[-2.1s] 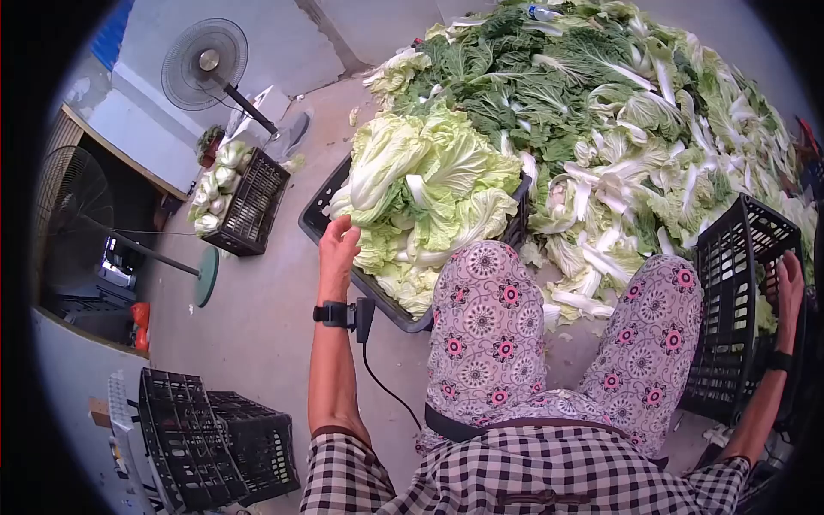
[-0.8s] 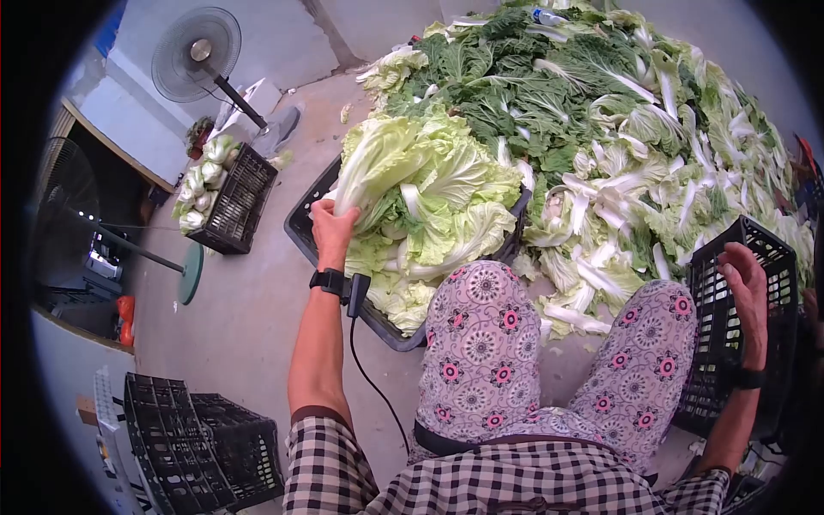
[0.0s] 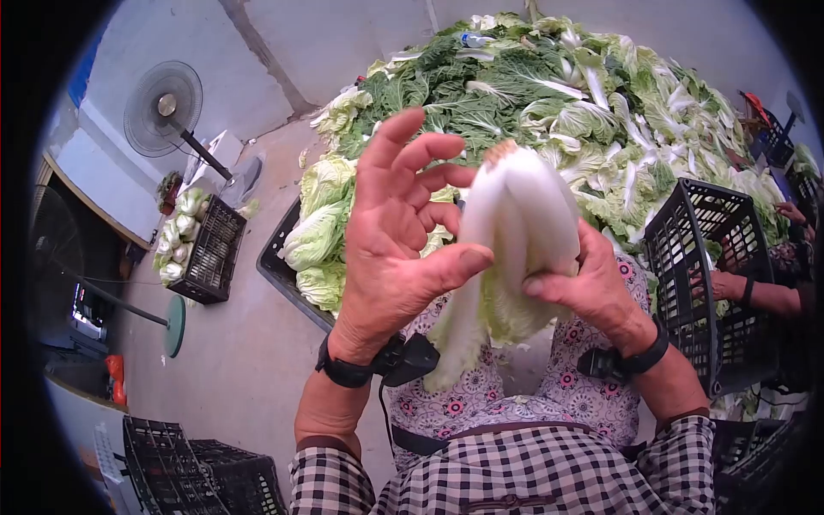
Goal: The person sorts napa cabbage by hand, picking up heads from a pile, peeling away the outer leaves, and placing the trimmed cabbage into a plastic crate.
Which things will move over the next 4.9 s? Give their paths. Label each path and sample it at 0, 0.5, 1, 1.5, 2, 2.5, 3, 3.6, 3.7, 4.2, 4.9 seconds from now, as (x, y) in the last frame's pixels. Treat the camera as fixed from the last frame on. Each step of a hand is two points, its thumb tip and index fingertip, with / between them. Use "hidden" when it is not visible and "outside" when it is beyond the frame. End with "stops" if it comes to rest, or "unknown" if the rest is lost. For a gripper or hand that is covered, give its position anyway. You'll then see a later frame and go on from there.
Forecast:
pale napa cabbage head: (515, 242) (555, 217) (741, 231) hidden hidden hidden hidden hidden hidden hidden hidden
leafy green napa cabbage head: (315, 236) (315, 236) (315, 236) (315, 236) (315, 236) (311, 232) (323, 235) (296, 221) (293, 217) (265, 147) (549, 234)
left hand: (503, 255)/(420, 116) (547, 298)/(528, 229) (395, 269)/(399, 249) (311, 262)/(309, 253) (312, 272)/(306, 257) (282, 251)/(278, 245) (287, 246)/(298, 257) (263, 223)/(266, 223) (257, 212)/(258, 209) (190, 155)/(195, 143) (541, 222)/(493, 137)
right hand: (525, 288)/(525, 211) (559, 254)/(568, 193) (747, 235)/(758, 214) (717, 272)/(718, 257) (710, 229)/(713, 218) (689, 234)/(692, 220) (688, 242)/(693, 231) (664, 225)/(667, 210) (667, 229)/(669, 214) (672, 243)/(670, 221) (550, 265)/(564, 184)

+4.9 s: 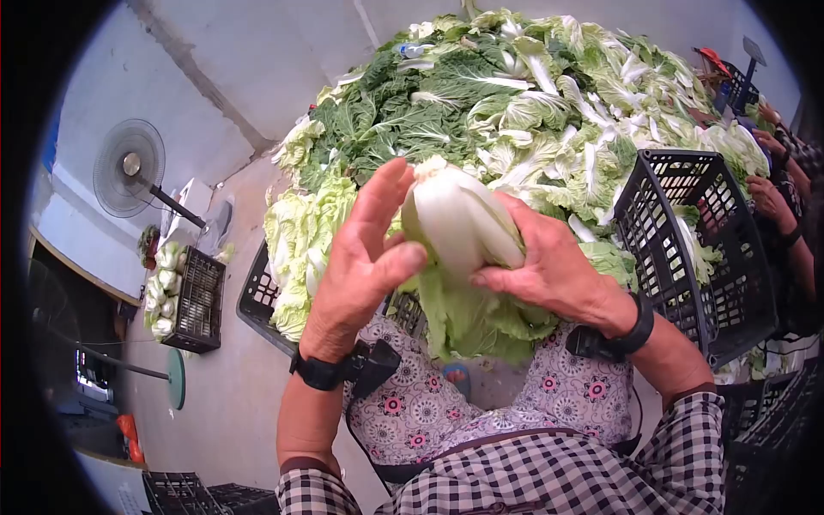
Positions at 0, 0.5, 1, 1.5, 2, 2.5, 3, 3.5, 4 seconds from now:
leafy green napa cabbage head: (470, 251) (401, 238) (421, 239) (436, 245) (425, 267) (409, 234) (394, 203) (436, 248) (455, 270)
green outer cabbage leaf: hidden hidden hidden (496, 195) (519, 202) hidden hidden hidden hidden
left hand: (434, 251)/(396, 162) (347, 248)/(335, 176) (318, 251)/(305, 177) (319, 259)/(309, 182) (328, 227)/(334, 203) (310, 208)/(339, 194) (287, 216)/(306, 209) (384, 235)/(370, 189) (451, 273)/(433, 205)
right hand: (481, 282)/(482, 193) (498, 244)/(493, 207) (534, 223)/(529, 187) (557, 184)/(548, 181) (577, 165)/(564, 149) (561, 154)/(553, 136) (562, 177)/(551, 163) (475, 273)/(477, 169) (467, 290)/(456, 222)

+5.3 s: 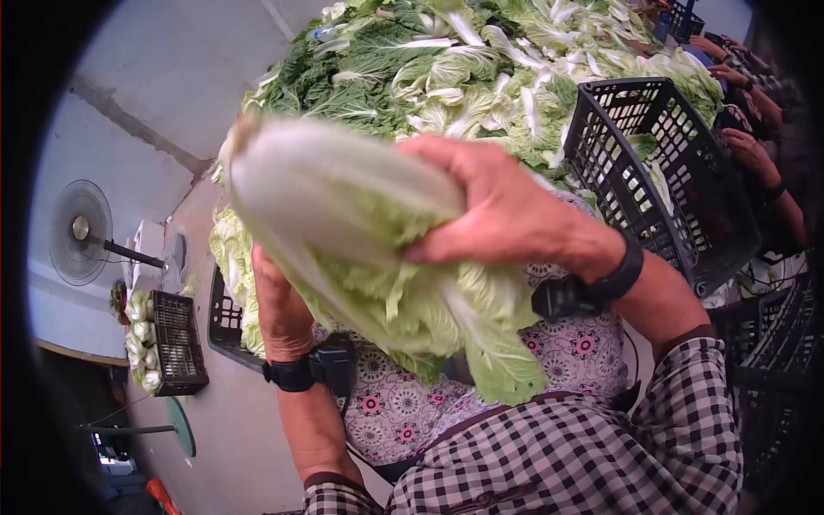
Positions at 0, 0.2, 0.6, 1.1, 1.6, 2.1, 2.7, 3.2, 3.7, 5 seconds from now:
leafy green napa cabbage head: (367, 232) (551, 108) (700, 132) hidden hidden hidden hidden hidden hidden hidden
napa cabbage head with loose leaves: (311, 236) (311, 236) (311, 236) (311, 236) (313, 233) (318, 252) (304, 242) (307, 191) (422, 199) (434, 179)
left hand: (271, 263)/(281, 201) (282, 233)/(298, 198) (234, 233)/(243, 207) (231, 328)/(229, 325) (269, 293)/(255, 287) (268, 301)/(251, 294) (247, 301)/(250, 293) (236, 257)/(199, 227) (331, 251)/(284, 186) (394, 280)/(347, 197)
right hand: (413, 258)/(383, 173) (613, 66)/(602, 23) (714, 135)/(721, 107) (644, 112)/(641, 92) (559, 162)/(559, 137) (573, 171)/(572, 149) (551, 178)/(548, 155) (545, 178)/(536, 145) (516, 218)/(511, 114) (422, 284)/(425, 179)

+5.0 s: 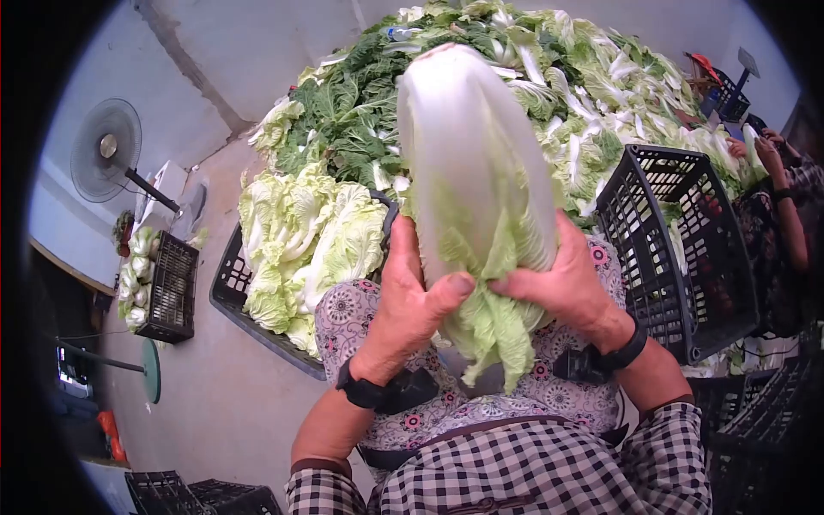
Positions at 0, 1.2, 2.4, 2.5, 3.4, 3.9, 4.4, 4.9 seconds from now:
large napa cabbage head: hidden (339, 258) (335, 242) (333, 236) (456, 200) (483, 228) (505, 233) (516, 245)
left hand: (481, 275)/(432, 195) (310, 301)/(301, 286) (304, 274)/(295, 259) (300, 262)/(286, 240) (460, 255)/(409, 170) (482, 239)/(451, 170) (481, 237)/(488, 177) (433, 204)/(396, 154)
right hand: (491, 286)/(503, 199) (703, 213)/(703, 202) (574, 244)/(570, 211) (577, 244)/(571, 209) (494, 256)/(495, 172) (497, 256)/(487, 180) (515, 258)/(509, 192) (525, 263)/(520, 198)

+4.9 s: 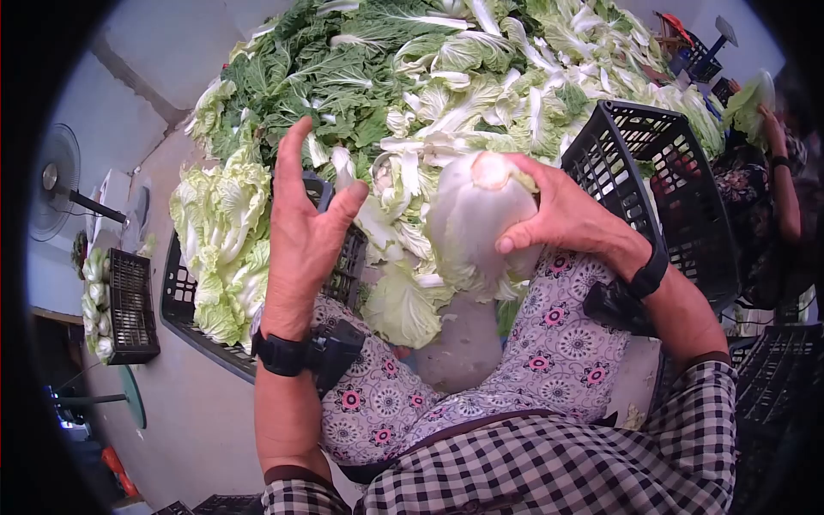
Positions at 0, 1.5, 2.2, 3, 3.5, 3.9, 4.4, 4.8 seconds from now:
large napa cabbage head: (482, 225) (639, 104) (671, 214) hidden hidden hidden hidden hidden
pale frilly napa cabbage head: (234, 206) (234, 206) (234, 206) (234, 206) (235, 206) (239, 206) (241, 212) (255, 221)
left hand: (367, 187)/(313, 124) (386, 192)/(381, 151) (364, 176)/(369, 153) (199, 307)/(185, 301) (216, 261)/(207, 257) (235, 254)/(212, 239) (223, 251)/(226, 253) (260, 258)/(250, 258)
right hand: (498, 256)/(484, 166) (678, 99)/(646, 73) (674, 204)/(698, 180) (563, 273)/(565, 222) (549, 252)/(553, 217) (556, 249)/(557, 214) (561, 254)/(559, 216) (561, 247)/(554, 214)

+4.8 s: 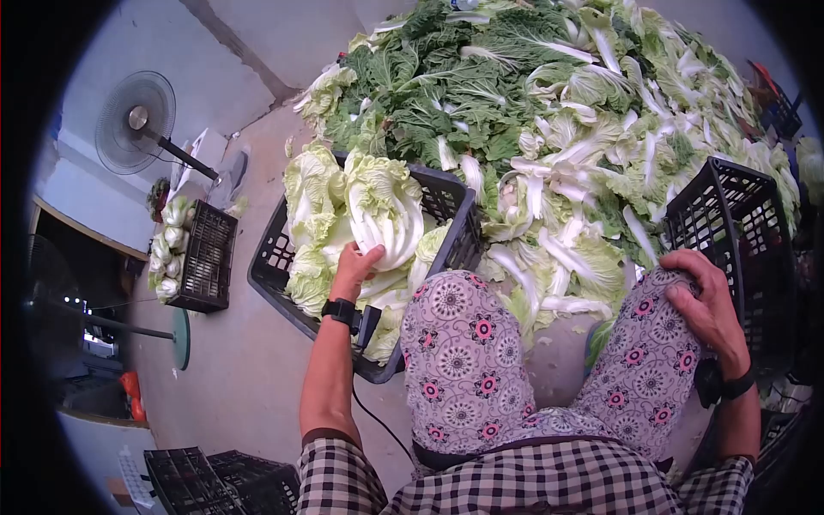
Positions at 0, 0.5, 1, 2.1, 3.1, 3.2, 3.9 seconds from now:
pale frilly napa cabbage head: (382, 210) (396, 204) (619, 288) (757, 224) (758, 270) (758, 270) hidden
left hand: (382, 246)/(367, 243) (321, 228)/(347, 223) (553, 302)/(561, 251) (595, 289)/(580, 238) (391, 244)/(391, 224) (333, 251)/(330, 236) (300, 258)/(287, 258)
right hand: (674, 296)/(673, 266) (678, 310)/(684, 254) (636, 343)/(686, 238) (774, 305)/(775, 230) (755, 295)/(755, 268) (719, 333)/(720, 294) (635, 341)/(648, 297)

